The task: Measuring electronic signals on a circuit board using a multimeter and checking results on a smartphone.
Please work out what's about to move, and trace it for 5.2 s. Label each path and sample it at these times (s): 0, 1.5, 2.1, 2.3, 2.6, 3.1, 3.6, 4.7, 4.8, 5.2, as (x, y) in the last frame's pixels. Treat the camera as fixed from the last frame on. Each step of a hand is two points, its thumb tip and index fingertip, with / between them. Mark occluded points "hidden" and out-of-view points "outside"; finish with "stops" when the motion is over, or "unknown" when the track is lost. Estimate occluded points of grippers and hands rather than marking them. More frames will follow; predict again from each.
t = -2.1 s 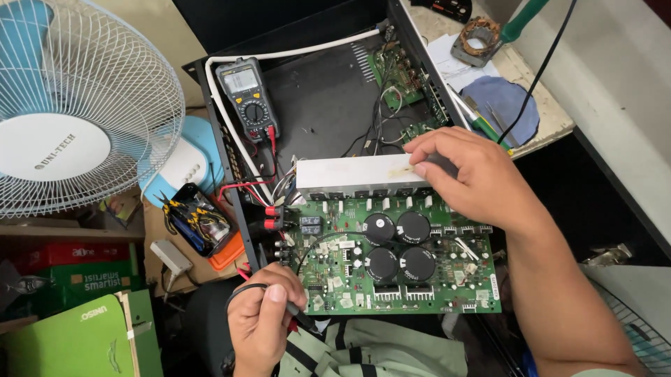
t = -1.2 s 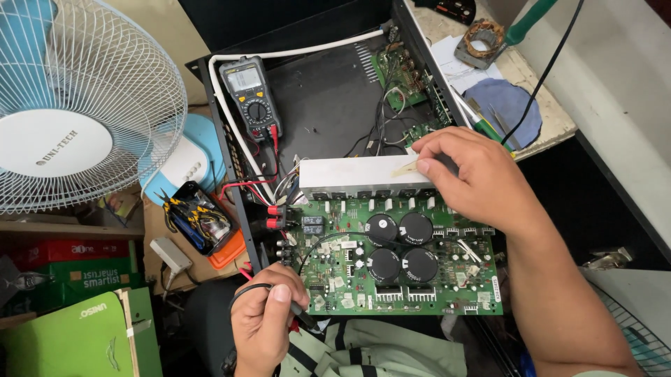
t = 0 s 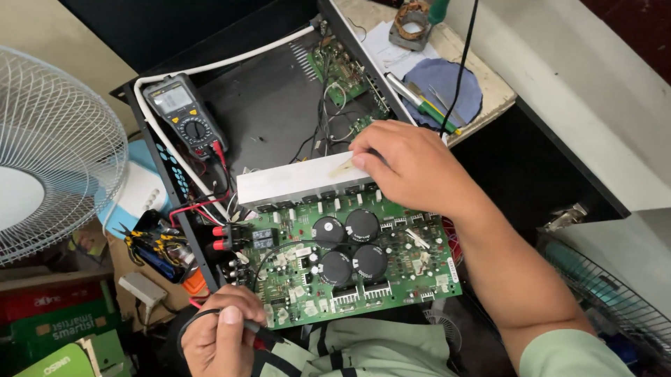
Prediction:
left hand: (235, 302)/(256, 319) (236, 299)/(258, 321) (238, 298)/(259, 322) (238, 299)/(253, 333) (235, 299)/(252, 334) (236, 300)/(251, 330) (236, 299)/(253, 328) (241, 295)/(261, 315) (241, 295)/(261, 316) (241, 295)/(260, 322)

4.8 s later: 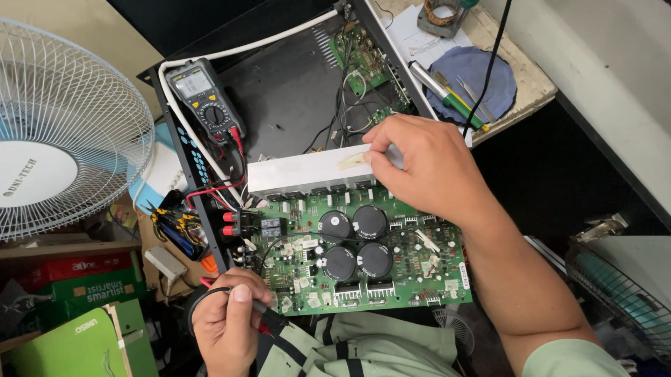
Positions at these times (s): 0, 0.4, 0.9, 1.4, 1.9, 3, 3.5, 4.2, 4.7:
left hand: (244, 283)/(264, 305) (244, 283)/(262, 310) (245, 283)/(261, 311) (244, 282)/(259, 314) (244, 281)/(262, 309) (242, 283)/(263, 301) (242, 284)/(263, 304) (242, 283)/(256, 317) (243, 283)/(256, 316)

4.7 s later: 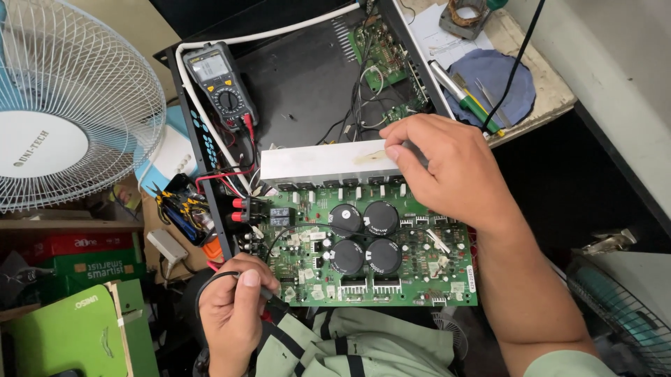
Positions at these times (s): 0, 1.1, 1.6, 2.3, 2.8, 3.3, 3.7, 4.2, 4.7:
green circuit board with silver heatsink: (364, 226) (364, 226) (364, 226) (359, 231) (360, 225) (354, 226) (328, 230) (307, 238) (303, 251)
red and black multimeter probes with leads: (248, 287) (249, 286) (249, 286) (199, 329) (221, 322) (218, 326) (181, 327) (145, 246) (159, 232)
left hand: (252, 270)/(263, 304) (254, 269)/(268, 299) (253, 269)/(271, 293) (225, 301)/(224, 289) (253, 307)/(250, 285) (248, 309)/(246, 287) (206, 303)/(202, 280) (155, 228)/(169, 205) (178, 213)/(187, 194)
right hand: (396, 147)/(395, 148) (468, 186)/(439, 192) (460, 292)/(446, 265) (402, 180)/(393, 143) (402, 178)/(398, 134) (402, 176)/(395, 134) (385, 178)/(384, 137) (372, 239)/(385, 184) (365, 265)/(366, 223)

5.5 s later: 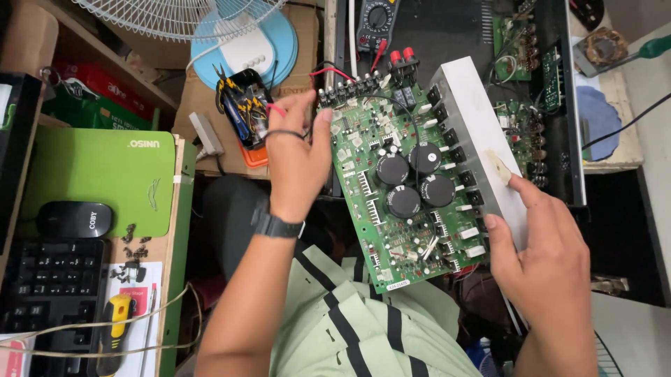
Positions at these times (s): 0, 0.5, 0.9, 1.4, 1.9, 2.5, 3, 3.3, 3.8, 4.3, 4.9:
red and black multimeter probes with leads: (283, 126) (332, 192) (335, 191) (339, 197) (345, 198) (347, 197) (337, 199) (334, 198) (335, 199) stops
left hand: (327, 113)/(317, 93) (405, 215)/(395, 180) (404, 214)/(397, 179) (402, 214)/(396, 184) (406, 214)/(402, 184) (406, 212)/(403, 181) (400, 216)/(398, 183) (398, 219)/(396, 184) (400, 220)/(398, 185) stops
right hand: (496, 218)/(515, 181) (495, 222)/(515, 179) (494, 225)/(510, 193) (495, 275)/(481, 272) (485, 288)/(473, 286) (478, 287)/(461, 282) (470, 284)/(454, 274) (471, 284)/(454, 275) (476, 282)/(461, 275) (487, 285)/(470, 273) (524, 197)/(517, 178)

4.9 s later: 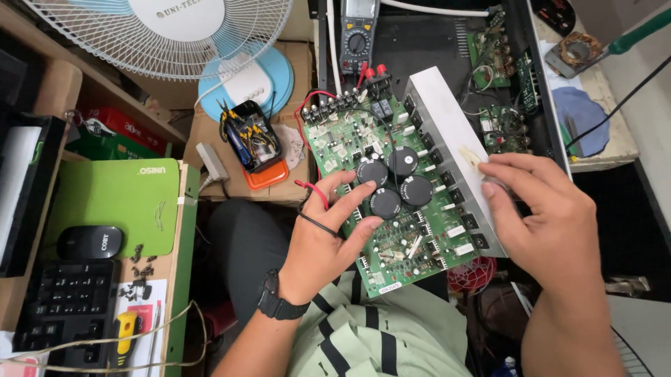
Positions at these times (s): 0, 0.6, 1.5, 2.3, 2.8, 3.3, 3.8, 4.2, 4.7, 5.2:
right hand: (490, 185)/(481, 169) (492, 185)/(484, 168) (505, 176)/(483, 165) (504, 174)/(480, 165) (502, 170)/(482, 163) (503, 173)/(487, 163) (505, 176)/(488, 165) (506, 184)/(488, 170) stops

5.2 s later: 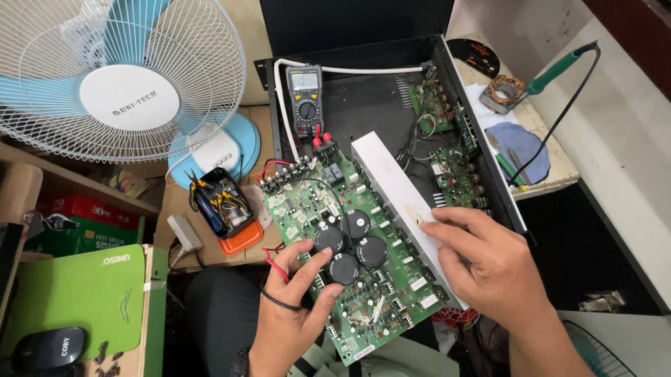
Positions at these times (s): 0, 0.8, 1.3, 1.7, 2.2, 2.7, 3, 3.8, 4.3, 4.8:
red and black multimeter probes with leads: (277, 282) (278, 281) (277, 283) (275, 283) (270, 259) (332, 210) (353, 199) (357, 200) (357, 209) (359, 211)
small strip of beige masking tape: (414, 215) (414, 215) (414, 215) (414, 215) (415, 218) (415, 220) (417, 226) (419, 230) (426, 234) (428, 234)
left hand: (335, 286)/(328, 253) (335, 286)/(329, 253) (333, 288)/(330, 256) (334, 289)/(329, 258) (327, 263)/(324, 245) (385, 224)/(393, 222) (398, 220)/(409, 220) (408, 226)/(417, 219) (413, 238)/(422, 234) (417, 237)/(423, 236)
right hand: (449, 239)/(426, 229) (440, 232)/(429, 218) (421, 231)/(421, 218) (431, 225)/(424, 219) (432, 224)/(431, 221) (432, 218)/(435, 220) (441, 217)/(443, 221) (443, 226)/(440, 225) (440, 233)/(436, 230) (441, 233)/(438, 235)

